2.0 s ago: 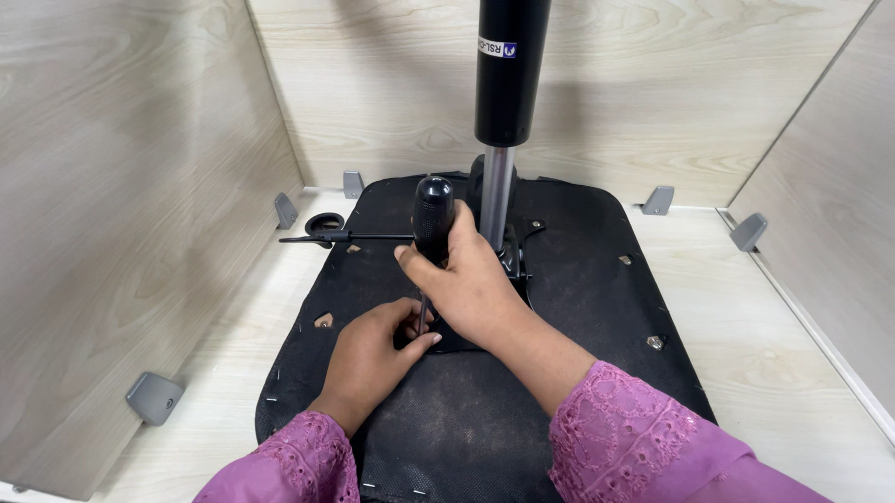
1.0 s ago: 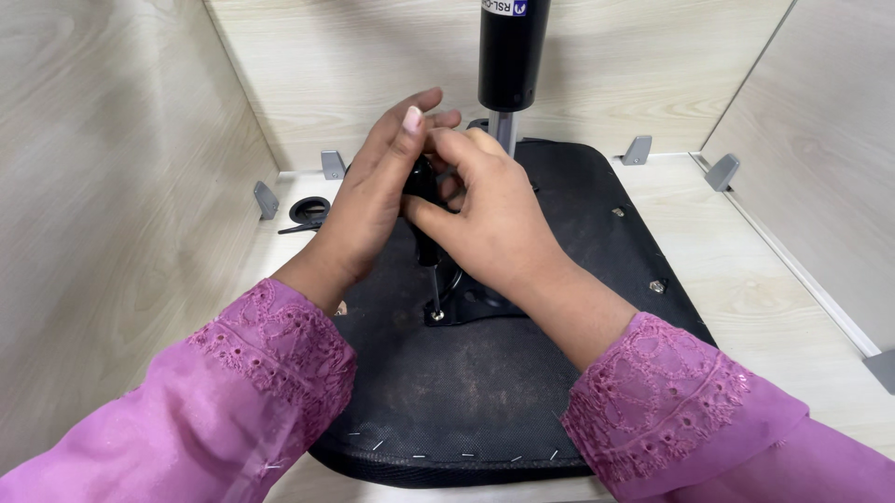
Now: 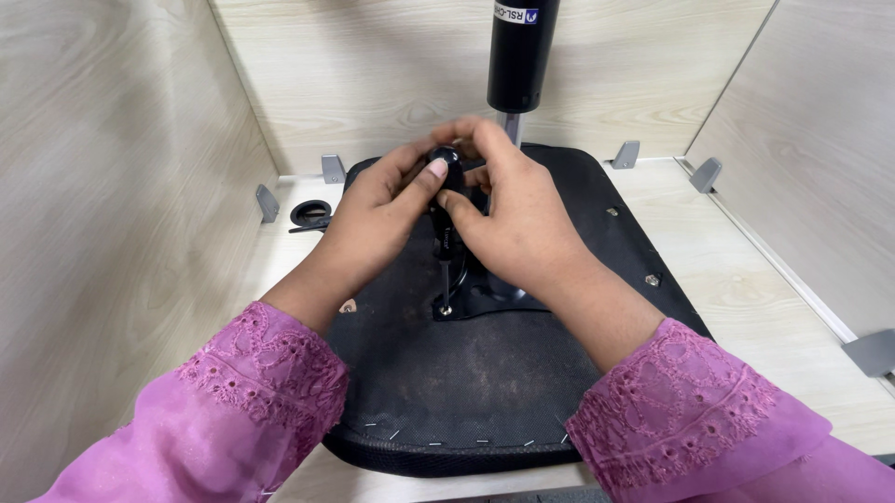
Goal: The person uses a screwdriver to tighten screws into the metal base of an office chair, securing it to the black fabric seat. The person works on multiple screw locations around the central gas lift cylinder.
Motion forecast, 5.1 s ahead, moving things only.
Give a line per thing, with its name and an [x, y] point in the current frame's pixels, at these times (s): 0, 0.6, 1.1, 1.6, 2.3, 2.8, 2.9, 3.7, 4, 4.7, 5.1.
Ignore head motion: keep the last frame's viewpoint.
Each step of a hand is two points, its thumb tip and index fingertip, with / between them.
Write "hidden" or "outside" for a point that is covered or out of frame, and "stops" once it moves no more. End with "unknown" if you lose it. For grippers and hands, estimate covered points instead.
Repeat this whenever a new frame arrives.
left hand: [443, 166]/[451, 140] [459, 173]/[425, 153] [454, 155]/[455, 118] [476, 168]/[436, 151] [465, 181]/[440, 145] [455, 165]/[444, 130] [453, 162]/[442, 118] [443, 165]/[437, 129] [454, 171]/[435, 137] [447, 167]/[428, 145] [440, 178]/[427, 150]
right hand: [440, 196]/[438, 133] [440, 212]/[430, 157] [448, 176]/[445, 128] [447, 211]/[443, 149] [447, 222]/[454, 148] [437, 204]/[432, 137] [440, 206]/[431, 136] [444, 194]/[439, 131] [443, 201]/[435, 153] [435, 219]/[415, 143] [441, 201]/[434, 118]

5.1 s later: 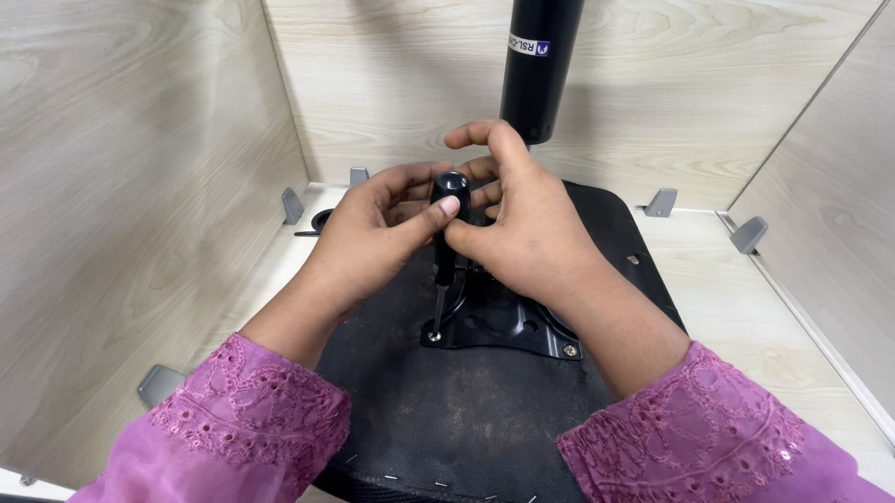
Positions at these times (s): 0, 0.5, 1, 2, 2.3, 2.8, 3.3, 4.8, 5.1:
black-handled screwdriver: [445, 253] [437, 257] [444, 253] [443, 256] [446, 256] [444, 258] [447, 255] [426, 257] [433, 260]
left hand: [449, 205]/[442, 176] [460, 199]/[442, 176] [448, 204]/[443, 178] [464, 192]/[442, 171] [456, 193]/[451, 160] [461, 197]/[439, 165] [456, 195]/[431, 164] [403, 175]/[421, 160] [441, 187]/[456, 184]
right hand: [446, 227]/[451, 146] [434, 231]/[423, 176] [444, 222]/[435, 181] [443, 228]/[432, 177] [441, 227]/[438, 193] [446, 233]/[436, 181] [449, 214]/[441, 163] [473, 361]/[482, 316] [477, 358]/[488, 305]

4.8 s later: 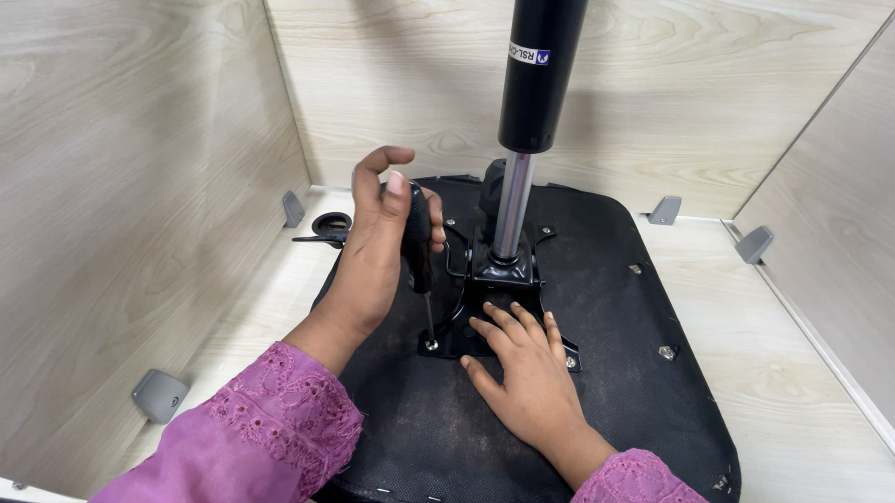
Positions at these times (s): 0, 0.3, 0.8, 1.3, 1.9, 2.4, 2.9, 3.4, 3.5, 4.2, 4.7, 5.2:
black-handled screwdriver: [418, 261] [425, 264] [409, 259] [413, 263] [448, 271] [446, 273] [444, 270] [447, 270] [445, 267] [432, 268] stops
left hand: [394, 179]/[412, 163] [433, 191]/[448, 187] [380, 170]/[413, 171] [447, 197]/[410, 183] [426, 241]/[438, 211] [452, 322]/[459, 323] [449, 328]/[441, 318] [451, 320]/[450, 311] [449, 317]/[448, 307] [446, 314]/[449, 316] [442, 308]/[444, 304] [445, 314]/[432, 313]
right hand: [466, 363]/[474, 318] [470, 360]/[480, 306] [466, 358]/[479, 308] [454, 343]/[474, 295] [430, 206]/[453, 193] [427, 226]/[450, 201] [430, 225]/[441, 192] [438, 215]/[441, 195] [441, 202]/[437, 158] [431, 213]/[418, 190] [431, 213]/[426, 185] [421, 224]/[431, 197]

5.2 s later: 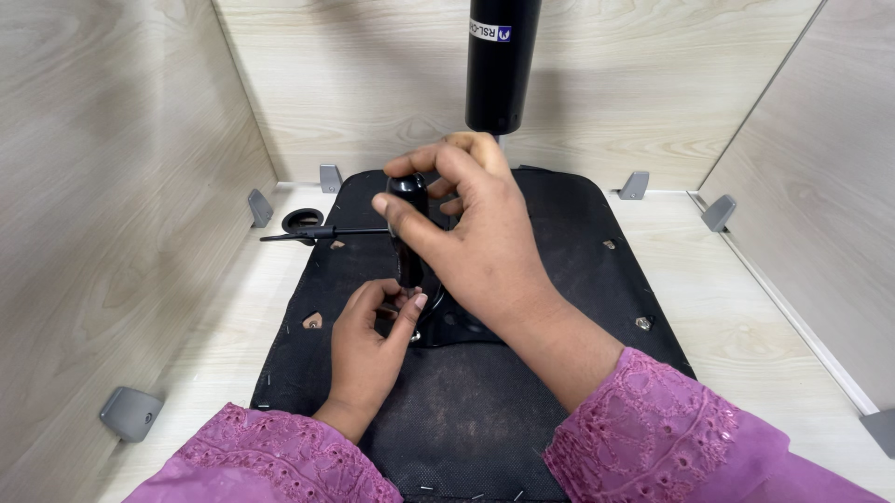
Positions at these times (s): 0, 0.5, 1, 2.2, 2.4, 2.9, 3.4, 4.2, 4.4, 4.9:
right hand: [384, 207]/[394, 177] [388, 199]/[394, 184] [393, 200]/[404, 190] [415, 191]/[397, 169] [400, 194]/[397, 179] [395, 200]/[391, 186] [400, 197]/[394, 181] [421, 195]/[405, 169] [385, 203]/[409, 176] [400, 198]/[393, 162]

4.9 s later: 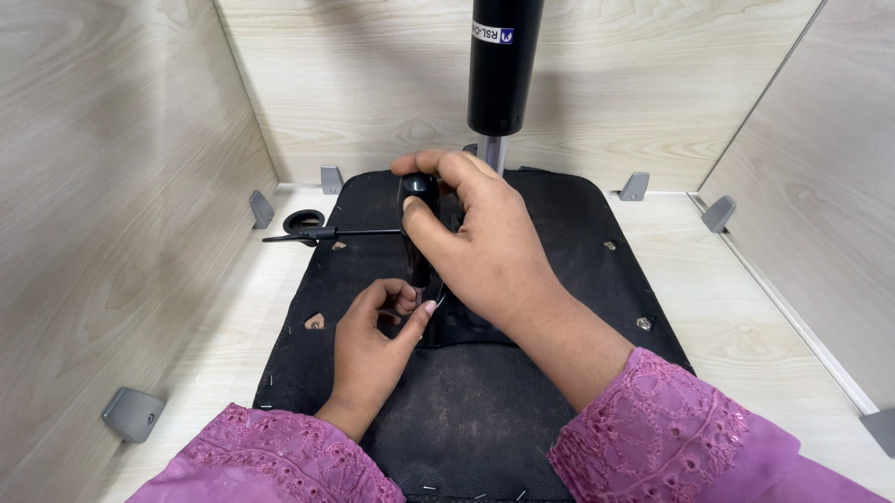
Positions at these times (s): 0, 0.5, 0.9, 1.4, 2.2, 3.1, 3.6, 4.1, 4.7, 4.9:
left hand: [430, 306]/[413, 302] [429, 305]/[410, 302] [431, 306]/[412, 303] [431, 307]/[412, 305] [430, 307]/[411, 302] [430, 308]/[411, 305] [432, 308]/[413, 303] [424, 307]/[425, 290] [430, 306]/[411, 305] [420, 300]/[423, 286]
right hand: [402, 200]/[395, 165] [418, 205]/[403, 172] [420, 199]/[406, 173] [400, 194]/[398, 183] [388, 215]/[386, 191] [421, 184]/[407, 154] [393, 206]/[413, 181] [400, 202]/[412, 169] [389, 207]/[389, 181] [417, 194]/[399, 158]

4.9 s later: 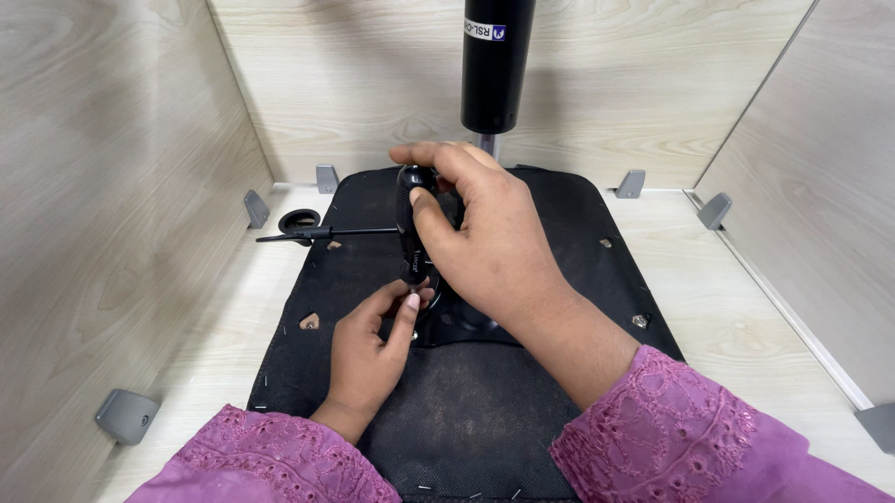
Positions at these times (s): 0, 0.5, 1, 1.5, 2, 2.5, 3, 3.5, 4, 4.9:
right hand: [410, 193]/[393, 156] [377, 215]/[397, 205] [391, 204]/[400, 190] [408, 200]/[414, 182] [412, 202]/[398, 180] [402, 186]/[392, 171] [392, 202]/[388, 183] [401, 201]/[400, 180] [414, 206]/[400, 172] [393, 202]/[402, 181]

